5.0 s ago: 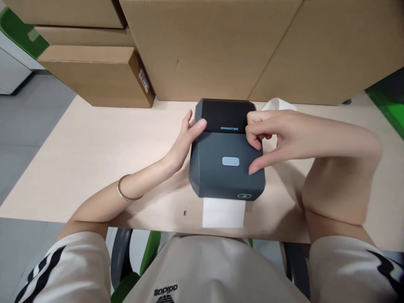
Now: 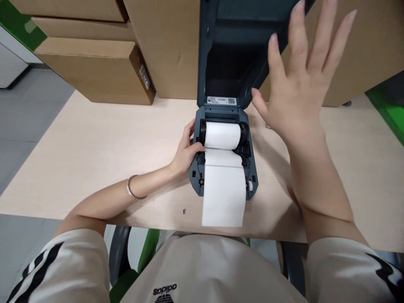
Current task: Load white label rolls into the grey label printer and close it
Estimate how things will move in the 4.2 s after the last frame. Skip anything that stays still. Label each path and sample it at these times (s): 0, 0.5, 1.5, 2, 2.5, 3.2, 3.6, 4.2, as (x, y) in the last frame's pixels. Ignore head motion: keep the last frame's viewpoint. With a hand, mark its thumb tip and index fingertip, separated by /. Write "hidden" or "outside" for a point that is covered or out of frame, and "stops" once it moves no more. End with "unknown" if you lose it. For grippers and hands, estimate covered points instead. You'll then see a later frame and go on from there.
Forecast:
thick white label roll: (222, 136) (221, 135) (261, 121) (257, 123) stops
thin white paper roll: (281, 118) (281, 118) (281, 117) (281, 117) (297, 109) (222, 121) (216, 144) (217, 142)
right hand: (245, 92)/(262, 40) (217, 144)/(215, 125) (254, 129)/(251, 116) (285, 107)/(298, 113) (283, 120)/(284, 118) (227, 134)/(225, 119) (221, 171)/(214, 163) (229, 193)/(218, 186)

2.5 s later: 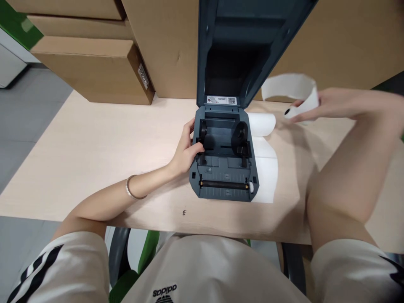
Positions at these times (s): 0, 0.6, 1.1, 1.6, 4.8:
grey label printer lid: (244, 40) (244, 40) (244, 40) (244, 40) (226, 145)
thin white paper roll: (299, 108) (223, 121) (216, 145) (217, 142) hidden
right hand: (284, 119)/(285, 117) (227, 134)/(226, 119) (221, 172)/(214, 164) (230, 194)/(219, 187) (234, 185)/(226, 170)

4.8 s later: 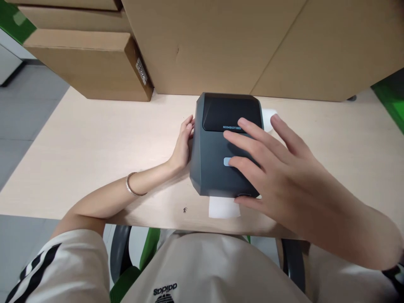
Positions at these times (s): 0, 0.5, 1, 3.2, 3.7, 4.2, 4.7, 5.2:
grey label printer lid: (227, 141) (227, 142) hidden (243, 42) stops
thick white label roll: (268, 120) (268, 120) (268, 120) (268, 120) (260, 119) (273, 136) (225, 121) (224, 131)
left hand: (190, 122)/(198, 117) (191, 121)/(198, 117) (209, 133)/(202, 109) (202, 146)/(208, 110) stops
right hand: (235, 182)/(227, 167) (233, 179)/(224, 158) unknown

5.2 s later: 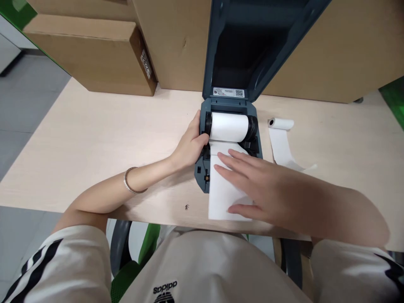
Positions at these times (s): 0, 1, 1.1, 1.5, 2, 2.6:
grey label printer lid: (255, 38) (258, 25) (257, 25) (302, 43) (239, 140) (242, 138)
left hand: (206, 142)/(214, 106) (199, 112)/(215, 104) (197, 111)/(214, 104) (183, 107)/(193, 107) (217, 121)/(210, 95) (220, 126)/(213, 97)
right hand: (225, 200)/(212, 166) (299, 48)/(284, 17) (299, 48)/(284, 17) (355, 21)/(293, 44) (271, 149)/(286, 153) (223, 177)/(270, 171)

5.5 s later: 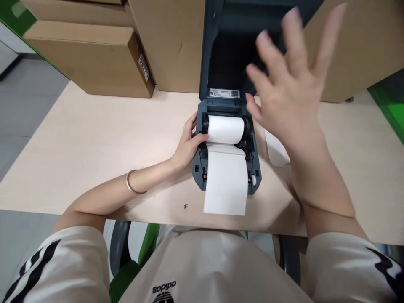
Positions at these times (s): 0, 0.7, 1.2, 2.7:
thick white label roll: (225, 130) (227, 123) hidden (264, 120)
thin white paper roll: (275, 147) (275, 147) (275, 147) (310, 110)
right hand: (237, 99)/(229, 91) (222, 137)/(215, 113) unknown

